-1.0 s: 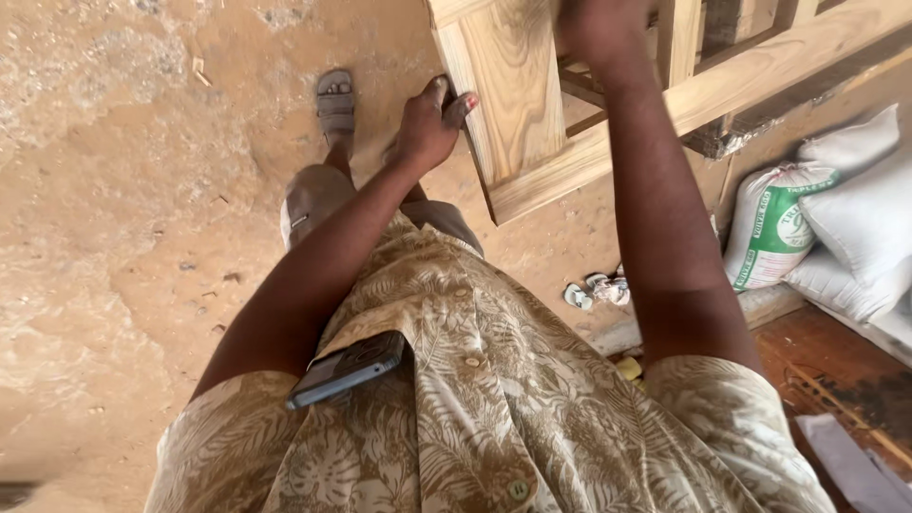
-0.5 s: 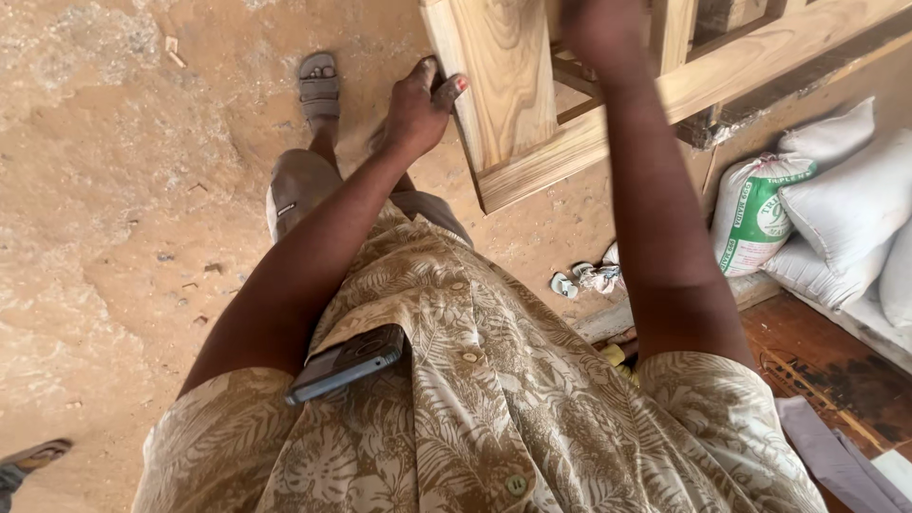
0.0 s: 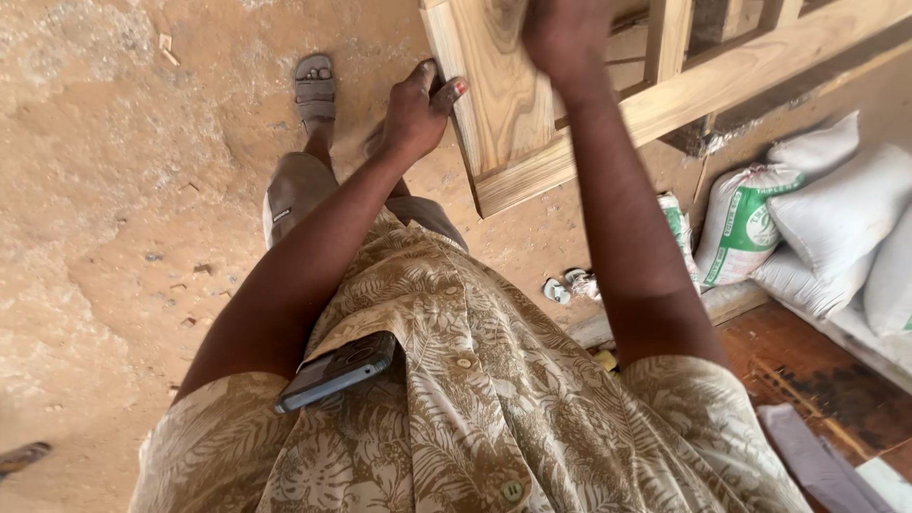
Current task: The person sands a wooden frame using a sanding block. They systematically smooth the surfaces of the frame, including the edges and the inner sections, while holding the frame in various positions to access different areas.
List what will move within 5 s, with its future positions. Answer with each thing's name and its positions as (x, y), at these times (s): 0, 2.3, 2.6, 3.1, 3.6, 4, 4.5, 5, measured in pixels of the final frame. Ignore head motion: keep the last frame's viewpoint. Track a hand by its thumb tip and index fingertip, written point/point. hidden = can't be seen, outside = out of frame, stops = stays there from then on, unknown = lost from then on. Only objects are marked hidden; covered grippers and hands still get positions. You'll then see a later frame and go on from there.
small flat sanding block: hidden hidden outside (552, 114) (612, 226) (635, 209) (622, 179) (670, 130)
left hand: (462, 82)/(445, 75) (468, 84)/(446, 87) (467, 80)/(441, 81) (456, 85)/(445, 82) (389, 100)/(394, 100) (369, 109)/(358, 99) outside outside

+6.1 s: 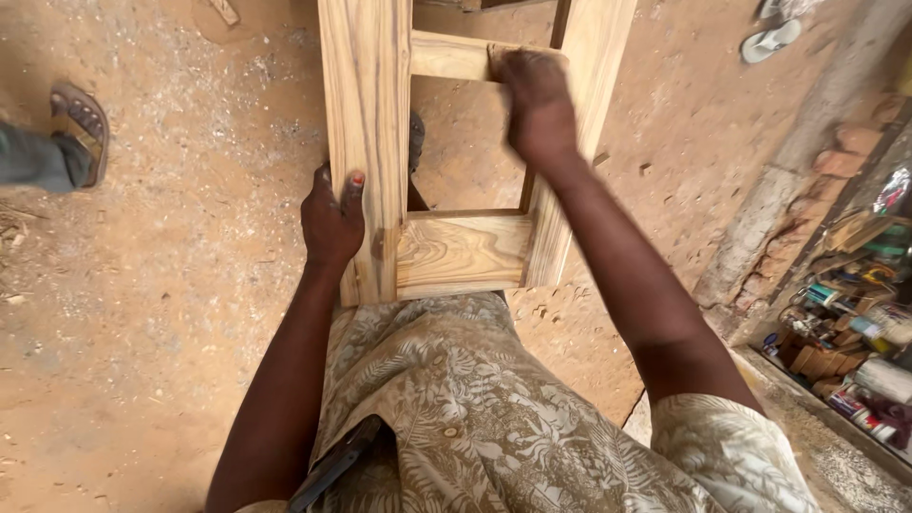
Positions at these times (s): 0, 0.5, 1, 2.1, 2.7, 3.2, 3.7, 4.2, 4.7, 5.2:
small flat sanding block: (502, 61) (489, 82) (506, 64) (547, 91) (534, 86) (585, 89) (579, 76) (474, 173) (445, 255) (442, 140)
left hand: (356, 177)/(340, 165) (355, 183)/(339, 171) (356, 180)/(342, 168) (355, 176)/(344, 164) (358, 169)/(344, 155) (355, 181)/(342, 167) (351, 188)/(337, 175) (321, 182)/(290, 162) outside (205, 204)/(208, 192)
right hand: (525, 91)/(505, 61) (513, 103)/(488, 79) (511, 75)/(500, 71) (560, 104)/(546, 81) (554, 102)/(526, 85) (599, 104)/(580, 85) (579, 91)/(568, 78) (491, 189)/(480, 165) (451, 272)/(454, 250) (446, 129)/(442, 100)

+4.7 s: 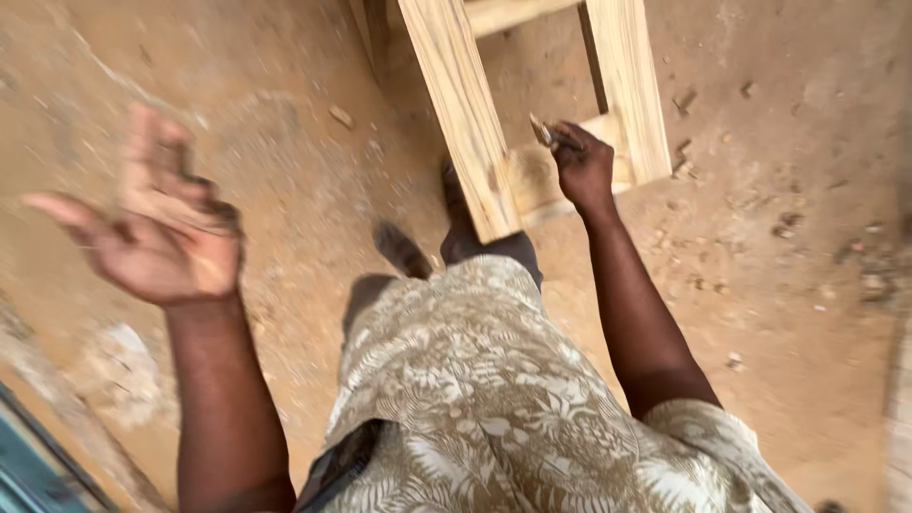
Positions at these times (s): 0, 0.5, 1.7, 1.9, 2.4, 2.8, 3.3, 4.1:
small flat sanding block: (551, 135) (517, 38) (460, 13) outside (453, 10) (439, 9) (518, 53) outside
left hand: (33, 201)/(145, 117) (375, 153)/(374, 154) (403, 11)/(395, 17) (404, 17)/(395, 22) (404, 28)/(393, 29) (329, 33)/(322, 45) outside outside
right hand: (562, 148)/(558, 128) (517, 29)/(507, 7) (477, 37)/(463, 22) (460, 5)/outside (472, 20)/(459, 3) (444, 20)/(438, 5) (515, 52)/(523, 47) outside

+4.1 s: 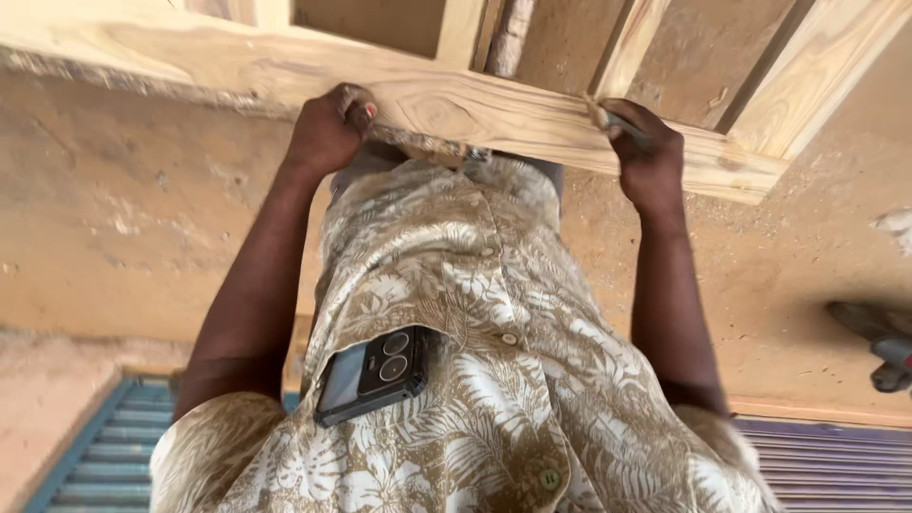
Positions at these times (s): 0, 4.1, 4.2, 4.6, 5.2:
small flat sanding block: (613, 121) hidden outside (456, 90) (474, 113)
left hand: (370, 110)/(366, 102) (303, 89)/(304, 76) (299, 84)/(303, 73) (278, 71)/(301, 73) outside

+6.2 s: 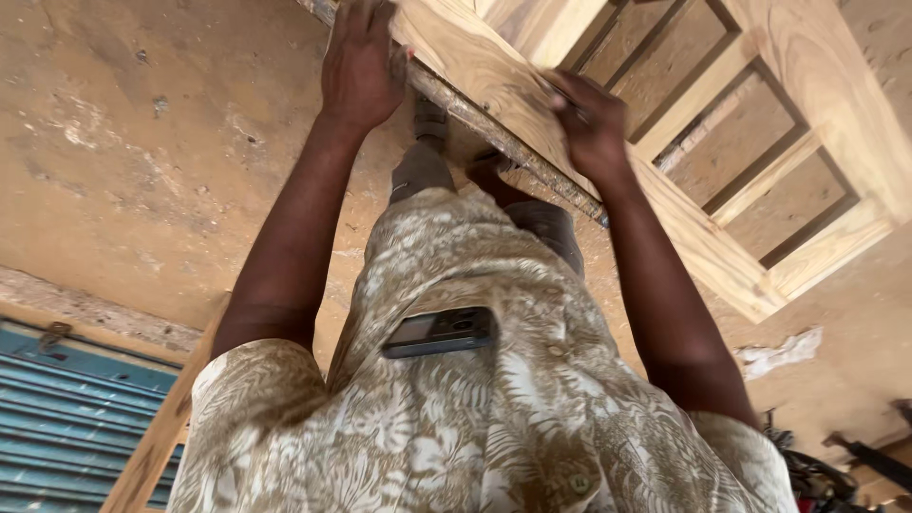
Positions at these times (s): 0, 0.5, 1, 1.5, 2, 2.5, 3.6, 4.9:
small flat sanding block: (561, 95) (488, 37) (493, 74) (529, 14) (497, 65) (477, 2) (498, 49) (472, 24)
left hand: (403, 53)/(386, 12) (388, 38)/outside (391, 62)/(386, 8) (384, 59)/(377, 1) (391, 61)/(381, 1) (394, 66)/(389, 16) unknown
right hand: (554, 98)/(553, 73) (510, 44)/(486, 23) (501, 72)/(491, 64) (548, 21)/(531, 5) (519, 95)/(489, 74) (495, 13)/outside (524, 41)/(501, 31) (504, 31)/(468, 29)

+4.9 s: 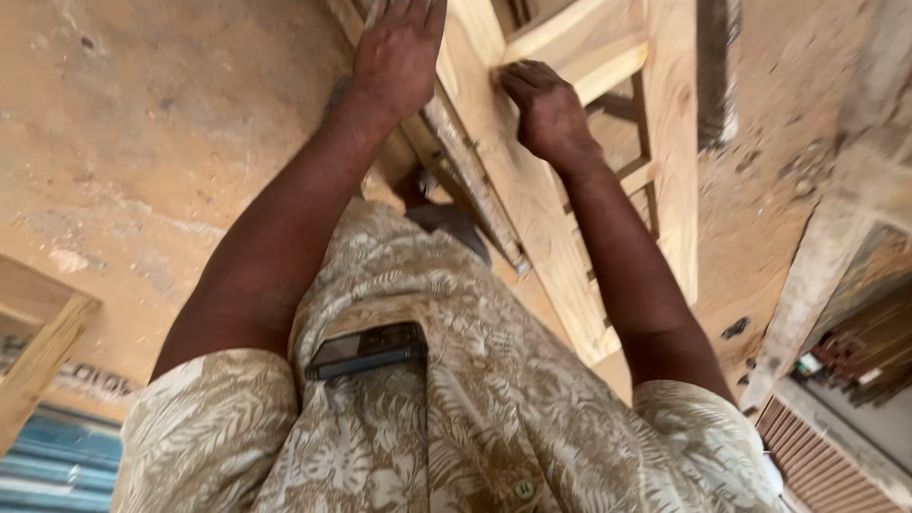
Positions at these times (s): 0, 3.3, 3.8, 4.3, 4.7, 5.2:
small flat sanding block: (503, 73) (504, 110) (489, 155) (492, 128) (518, 184) (478, 178)
right hand: (528, 92)/(499, 75) (530, 132)/(507, 109) (489, 187)/(479, 159) (517, 153)/(491, 129) (519, 195)/(522, 175) (473, 187)/(481, 176)

